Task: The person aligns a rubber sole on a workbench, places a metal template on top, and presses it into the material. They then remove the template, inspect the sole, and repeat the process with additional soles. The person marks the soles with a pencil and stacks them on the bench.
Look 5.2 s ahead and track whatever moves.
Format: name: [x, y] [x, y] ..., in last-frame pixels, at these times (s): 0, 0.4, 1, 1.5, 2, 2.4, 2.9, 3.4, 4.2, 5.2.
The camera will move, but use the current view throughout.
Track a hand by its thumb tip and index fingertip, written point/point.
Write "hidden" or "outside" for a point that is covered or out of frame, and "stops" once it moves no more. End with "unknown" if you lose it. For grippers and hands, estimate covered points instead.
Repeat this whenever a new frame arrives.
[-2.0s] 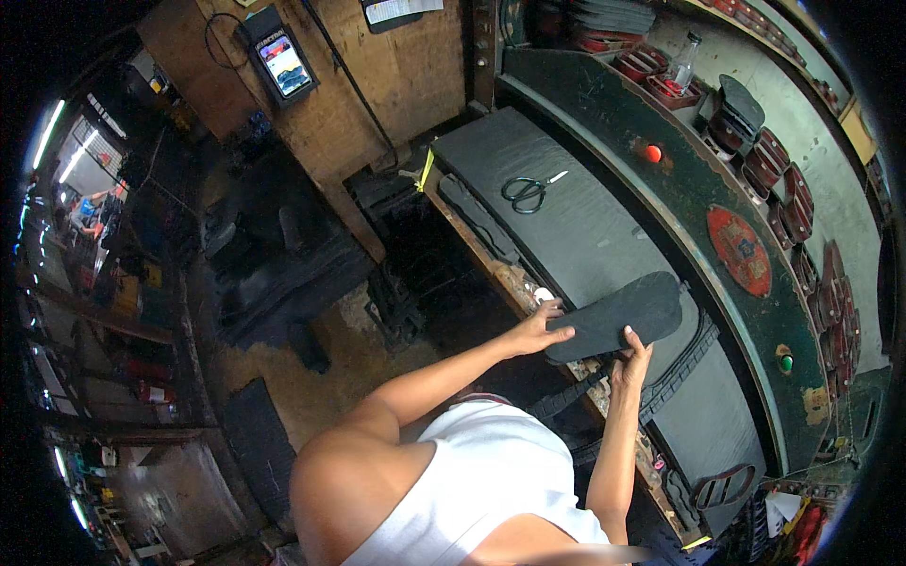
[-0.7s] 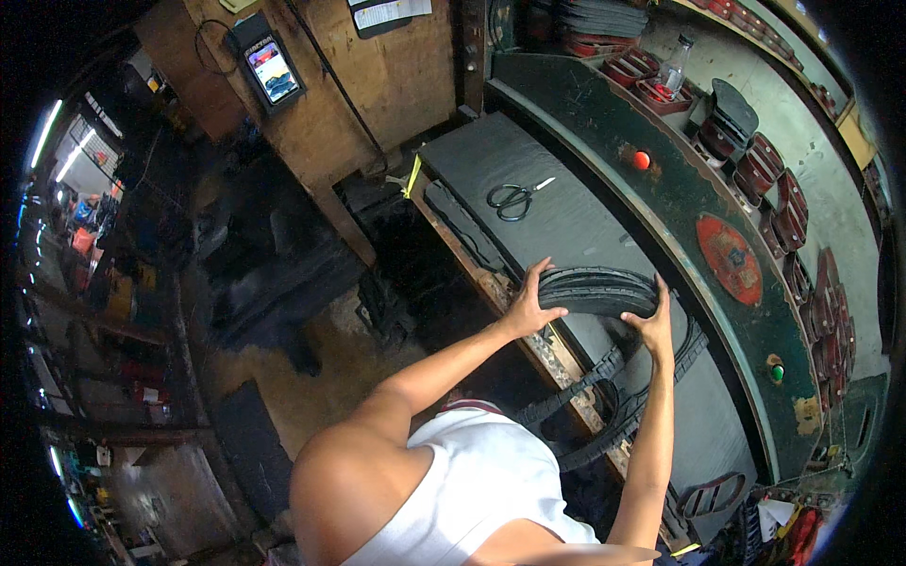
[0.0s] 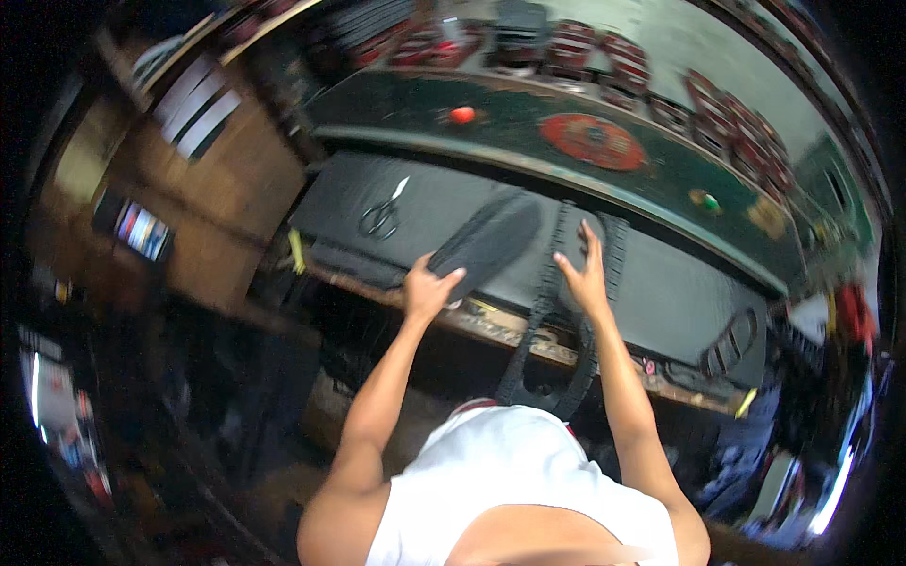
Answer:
stack of black rubber soles: [486, 243] [502, 138] [625, 42] [613, 45] stops
tire tread strip with cutouts: [563, 308] [563, 308] [563, 308] [559, 271] [580, 292] [578, 287] [564, 289] [568, 301] [573, 320] [590, 288]
left hand: [460, 272]/[438, 255] [449, 198]/[467, 190] [624, 33]/[628, 39] [356, 195]/[361, 193] [333, 221]/[332, 217] [335, 225]/[335, 221] [308, 212]/[308, 207] [534, 272]/[512, 265] [495, 413]/[489, 409] [551, 312]/[541, 283]
right hand: [559, 261]/[584, 228] [627, 396]/[630, 388] [619, 355]/[619, 347] [577, 316]/[587, 310] [599, 322]/[619, 324] [598, 315]/[614, 322] [581, 304]/[601, 304] [580, 291]/[612, 286] [543, 416]/[573, 410] [569, 331]/[614, 322]

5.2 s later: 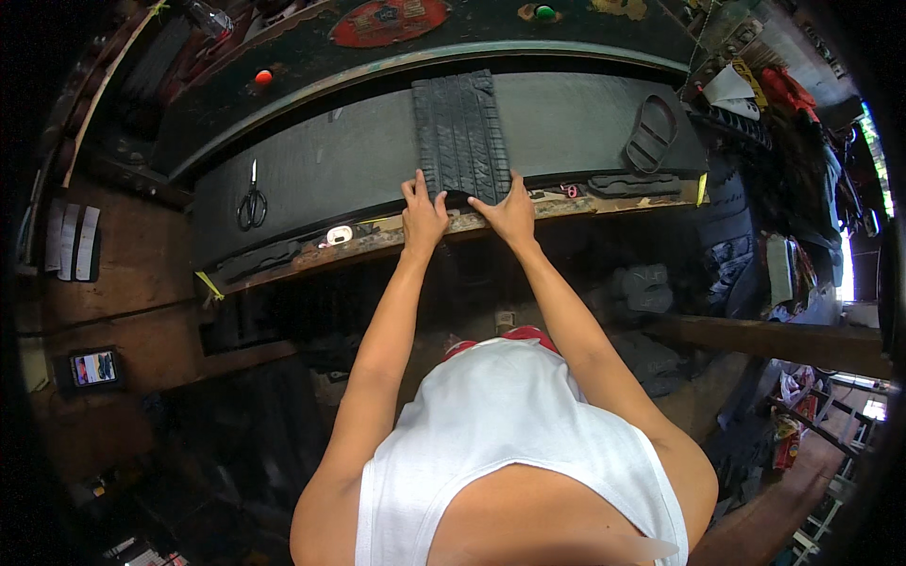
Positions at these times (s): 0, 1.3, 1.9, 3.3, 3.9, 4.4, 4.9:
dark red sole-shaped cutting die: [650, 134] [642, 105] outside hidden hidden hidden hidden
silver-edged sole-shaped cutting die: hidden hidden hidden outside [452, 114] [450, 117] [453, 126]
left hand: [444, 193]/[420, 173] [436, 202]/[413, 182] [440, 199]/[415, 181] [404, 223]/[398, 221] [408, 227]/[402, 229] [415, 207]/[406, 215] [438, 132]/[418, 120]
right hand: [471, 201]/[516, 171] [628, 144]/[634, 134] outside outside [443, 185]/[458, 143] [434, 194]/[450, 148] [483, 192]/[485, 130]

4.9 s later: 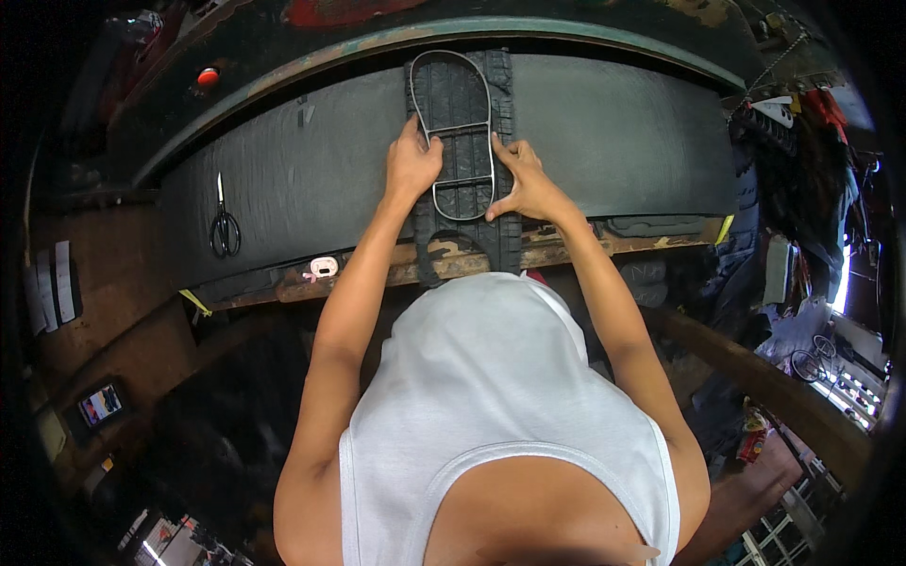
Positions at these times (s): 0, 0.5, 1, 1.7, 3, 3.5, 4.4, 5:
tire tread strip with cutouts: [463, 163] [463, 163] [463, 163] [463, 163] [464, 181] [464, 193] stops
left hand: [436, 138]/[411, 116] [438, 127]/[412, 114] [436, 141]/[411, 116] [438, 140]/[414, 117] [404, 120]/[415, 117] [314, 108]/[333, 93] [174, 112]/[154, 99] [185, 119]/[170, 107]
right hand: [486, 222]/[494, 137] [490, 222]/[496, 138] [493, 219]/[492, 136] [497, 221]/[494, 138] [502, 202]/[502, 131] [569, 102]/[578, 65] [625, 10]/outside [620, 29]/[664, 5]

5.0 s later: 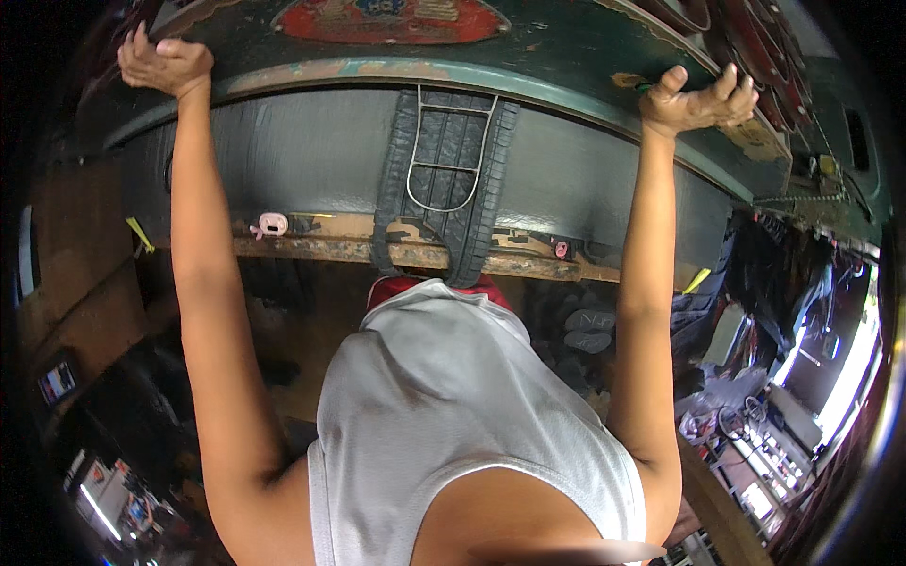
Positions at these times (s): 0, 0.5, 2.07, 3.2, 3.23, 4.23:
left hand: [164, 37]/[154, 21] [170, 36]/[155, 23] [173, 43]/[163, 29] [153, 56]/[148, 40] [152, 57]/[148, 41] [143, 76]/[138, 59]
right hand: [674, 66]/[727, 61] [668, 66]/[718, 60] [685, 81]/[719, 77] [683, 95]/[723, 83] [682, 95]/[722, 83] [682, 112]/[722, 96]

